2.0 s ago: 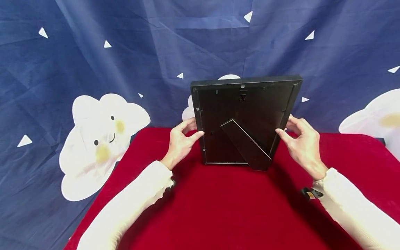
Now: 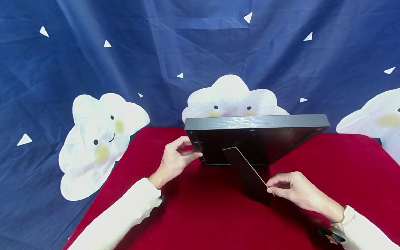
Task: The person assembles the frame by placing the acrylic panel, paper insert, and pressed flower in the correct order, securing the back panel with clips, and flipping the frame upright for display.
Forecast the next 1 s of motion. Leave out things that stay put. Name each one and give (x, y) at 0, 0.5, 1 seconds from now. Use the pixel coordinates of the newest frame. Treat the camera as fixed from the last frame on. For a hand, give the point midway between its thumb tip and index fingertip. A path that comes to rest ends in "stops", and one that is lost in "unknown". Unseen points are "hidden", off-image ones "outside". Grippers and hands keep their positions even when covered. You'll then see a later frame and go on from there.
left hand: (198, 150) (189, 135) (191, 134)
right hand: (269, 191) (318, 143) (324, 118)

